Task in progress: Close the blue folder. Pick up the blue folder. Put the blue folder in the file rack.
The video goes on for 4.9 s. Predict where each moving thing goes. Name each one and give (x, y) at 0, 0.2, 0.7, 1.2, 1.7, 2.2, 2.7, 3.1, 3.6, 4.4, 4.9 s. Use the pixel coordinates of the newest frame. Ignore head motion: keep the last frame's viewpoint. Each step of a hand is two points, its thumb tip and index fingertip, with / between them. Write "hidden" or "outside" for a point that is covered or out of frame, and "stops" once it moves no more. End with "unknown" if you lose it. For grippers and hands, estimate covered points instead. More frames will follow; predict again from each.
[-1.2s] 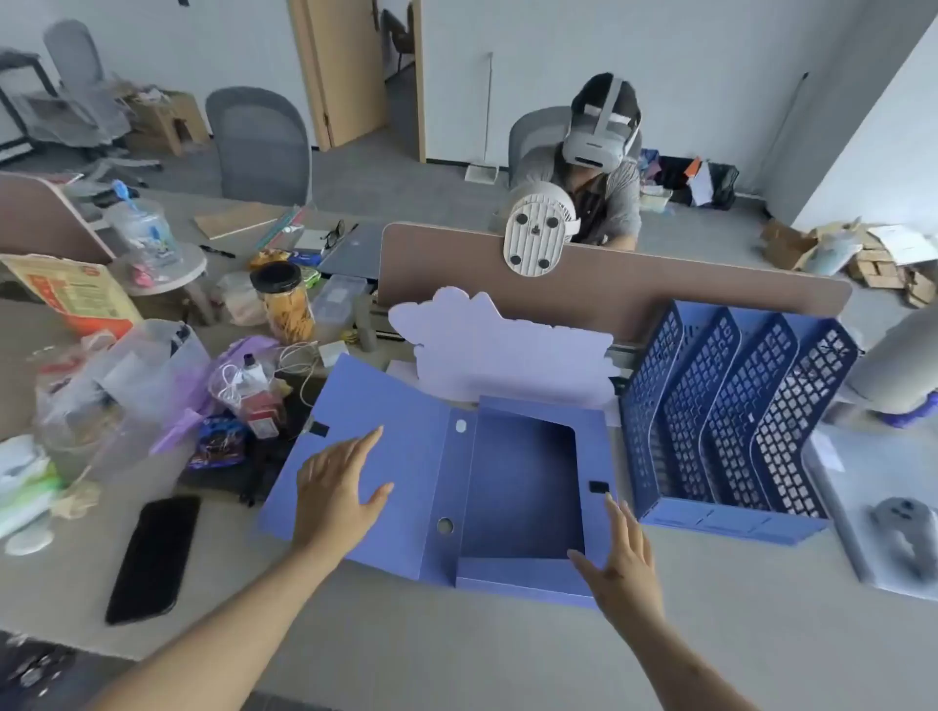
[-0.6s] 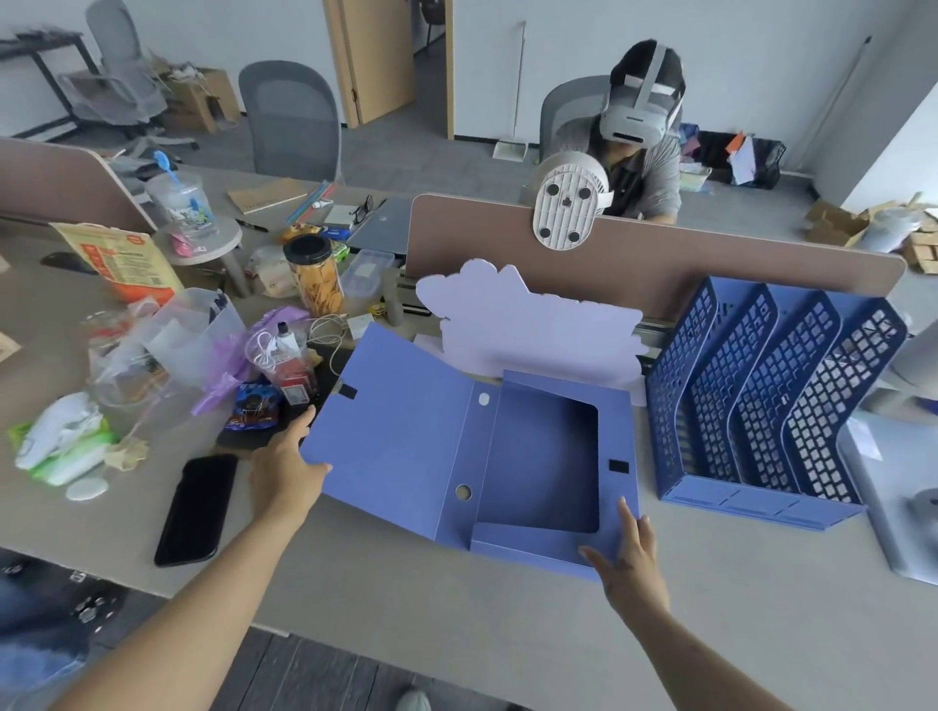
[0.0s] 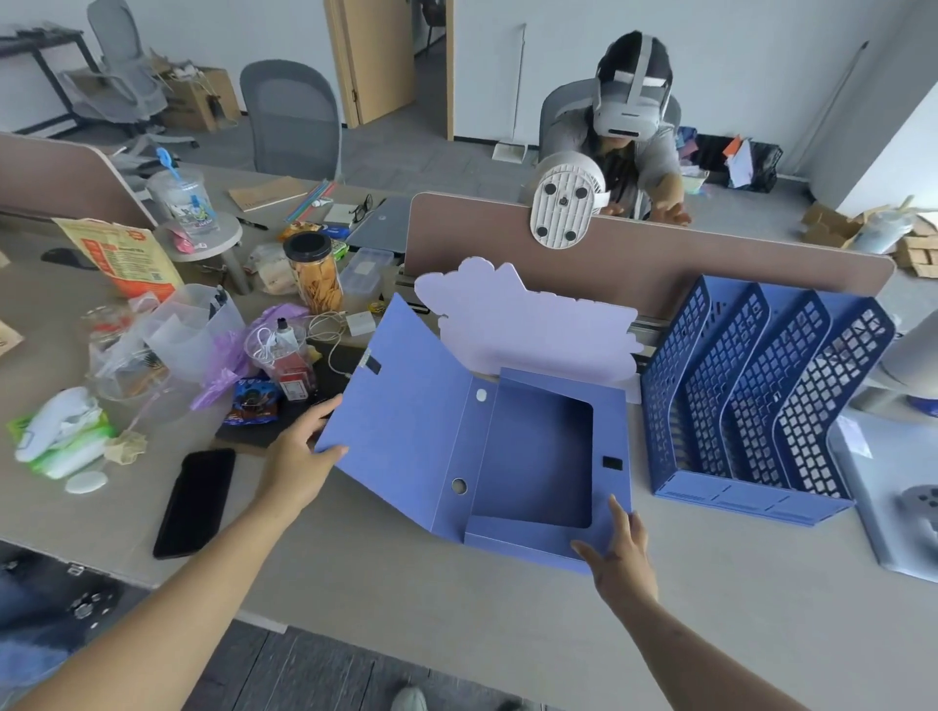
blue box folder: (491, 454) (509, 446) (545, 454) (553, 448) (560, 463) (563, 471) (561, 469) (550, 467) (551, 402) (885, 422) (848, 362)
left hand: (342, 447)/(344, 398) (382, 440)/(386, 386) (544, 482)/(533, 412) (518, 464)/(483, 422) (539, 476)/(504, 424) (540, 487)/(513, 431) (541, 490)/(513, 428) (532, 491)/(497, 425) (512, 447)/(490, 373) (824, 416)/(804, 340) (837, 327)/(805, 280)
right hand: (575, 539)/(611, 498) (577, 540)/(609, 500) (608, 547)/(612, 503) (599, 462)/(615, 421) (615, 513)/(630, 462) (627, 538)/(626, 484) (624, 508)/(624, 471) (582, 511)/(612, 467) (620, 407)/(648, 375) (932, 465)/outside (844, 396)/(928, 384)

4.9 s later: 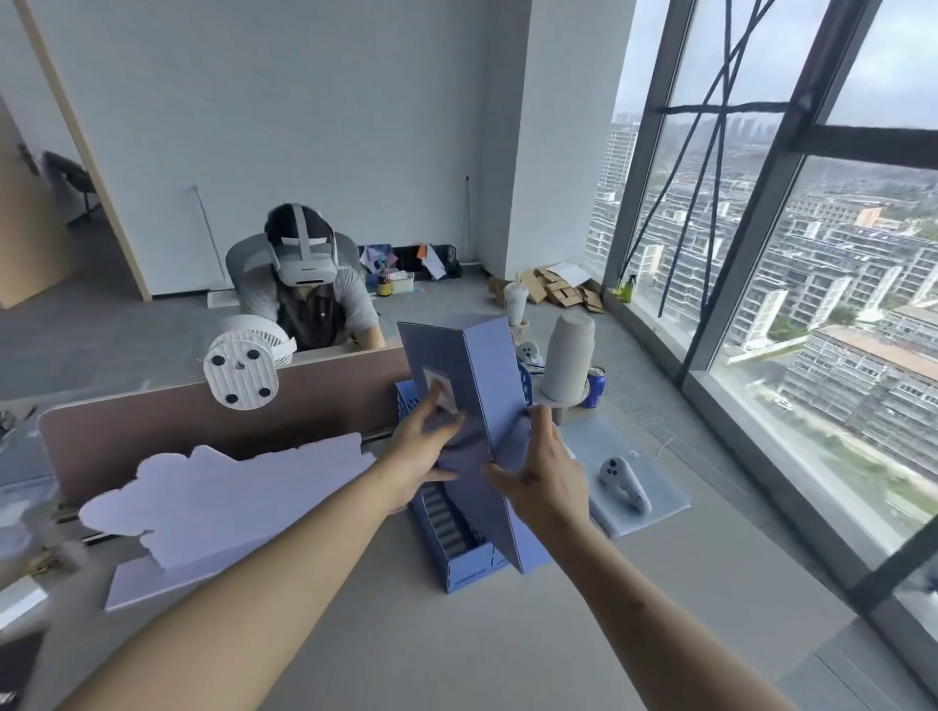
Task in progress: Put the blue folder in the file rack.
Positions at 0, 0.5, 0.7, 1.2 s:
blue box folder: (479, 432) (450, 407) (448, 402) (450, 436)
left hand: (464, 409)/(438, 377) (444, 405)/(418, 356) (444, 421)/(421, 371) (450, 475)/(427, 423)
right hand: (484, 461)/(521, 430) (450, 445)/(483, 413) (448, 456)/(480, 426) (449, 515)/(480, 480)

